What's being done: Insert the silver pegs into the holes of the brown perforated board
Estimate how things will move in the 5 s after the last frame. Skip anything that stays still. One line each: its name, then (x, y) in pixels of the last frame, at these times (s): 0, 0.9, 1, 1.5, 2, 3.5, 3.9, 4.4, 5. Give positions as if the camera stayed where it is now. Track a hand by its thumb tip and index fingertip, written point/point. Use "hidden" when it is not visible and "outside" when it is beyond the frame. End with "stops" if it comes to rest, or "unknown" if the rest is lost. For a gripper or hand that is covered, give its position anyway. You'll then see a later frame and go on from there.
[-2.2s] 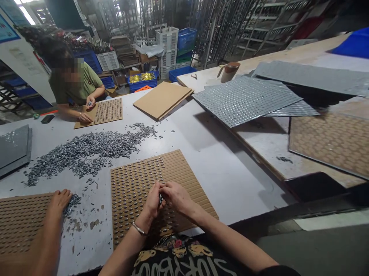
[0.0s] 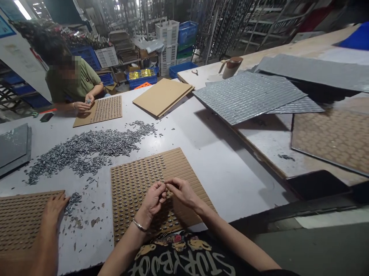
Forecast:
handful of small silver pegs: (161, 197) (158, 196) (158, 196) (157, 195) (160, 197) (159, 196) (160, 197) (158, 197) (165, 207)
left hand: (166, 185)/(165, 187) (162, 184)/(159, 184) (162, 184)/(159, 185) (161, 183)/(160, 183) (164, 185)/(163, 188) (162, 186)/(161, 186) (163, 188)/(161, 189) (159, 186)/(161, 189) (163, 188)/(171, 192)
right hand: (167, 186)/(164, 186) (168, 169)/(167, 171) (168, 169)/(167, 170) (167, 164)/(167, 166) (166, 187)/(165, 188) (169, 175)/(168, 177) (170, 174)/(169, 173) (167, 174)/(168, 176) (167, 198)/(165, 201)

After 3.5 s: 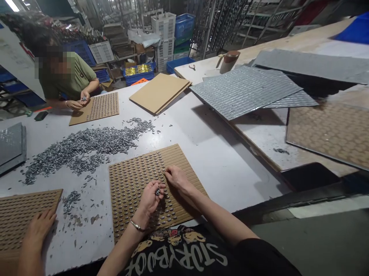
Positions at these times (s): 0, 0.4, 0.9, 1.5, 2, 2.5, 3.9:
handful of small silver pegs: (157, 192) (158, 193) (156, 193) (163, 202) (162, 200) (156, 199) (156, 196)
left hand: (160, 182)/(159, 182) (161, 184)/(159, 185) (157, 182)/(159, 185) (161, 184)/(169, 188) (166, 188)/(164, 195) (158, 186)/(158, 188) (159, 185)/(159, 187)
right hand: (167, 171)/(166, 174) (168, 170)/(167, 169) (165, 170)/(166, 172) (165, 194)/(163, 197) (169, 193)/(167, 192) (169, 175)/(167, 176) (171, 177)/(170, 178)

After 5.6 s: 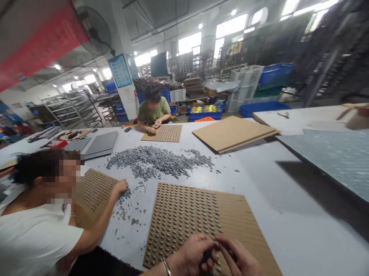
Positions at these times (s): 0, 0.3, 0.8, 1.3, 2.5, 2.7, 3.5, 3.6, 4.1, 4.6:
handful of small silver pegs: (207, 255) (205, 245) (203, 240) (207, 239) (211, 254) (212, 257) (208, 249) (207, 248) (206, 249) (206, 253)
left hand: (217, 240)/(215, 248) (215, 235)/(215, 241) (211, 230)/(211, 235) (209, 221)/(216, 234) unknown
right hand: (221, 243)/(216, 240) (238, 244)/(232, 244) (227, 230)/(223, 228) (217, 237)/(211, 231) (216, 246)/(211, 242) (214, 256)/(213, 259) (229, 242)/(228, 247) (228, 238)/(227, 243) (225, 244)/(222, 242) (234, 246)/(232, 251)

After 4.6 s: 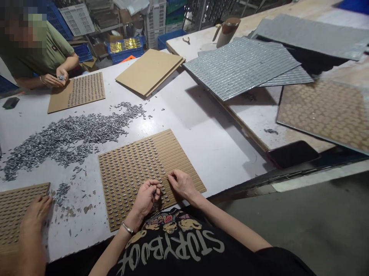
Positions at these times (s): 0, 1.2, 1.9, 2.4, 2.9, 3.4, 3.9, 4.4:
handful of small silver pegs: (154, 196) (155, 192) (153, 195) (152, 194) (151, 195) (158, 200) (163, 215) (162, 219)
left hand: (159, 185)/(158, 183) (134, 185)/(137, 179) (157, 183)/(157, 185) (155, 183)/(155, 186) (154, 182)/(155, 186) (158, 184)/(162, 187) (169, 208)/(166, 201) (167, 207)/(166, 205)
right hand: (169, 175)/(169, 179) (165, 187)/(167, 191) (169, 179)/(168, 181) (170, 179)/(168, 178) (156, 154)/(157, 155) (160, 195)/(155, 194) (176, 188)/(174, 189) (170, 181)/(169, 183)

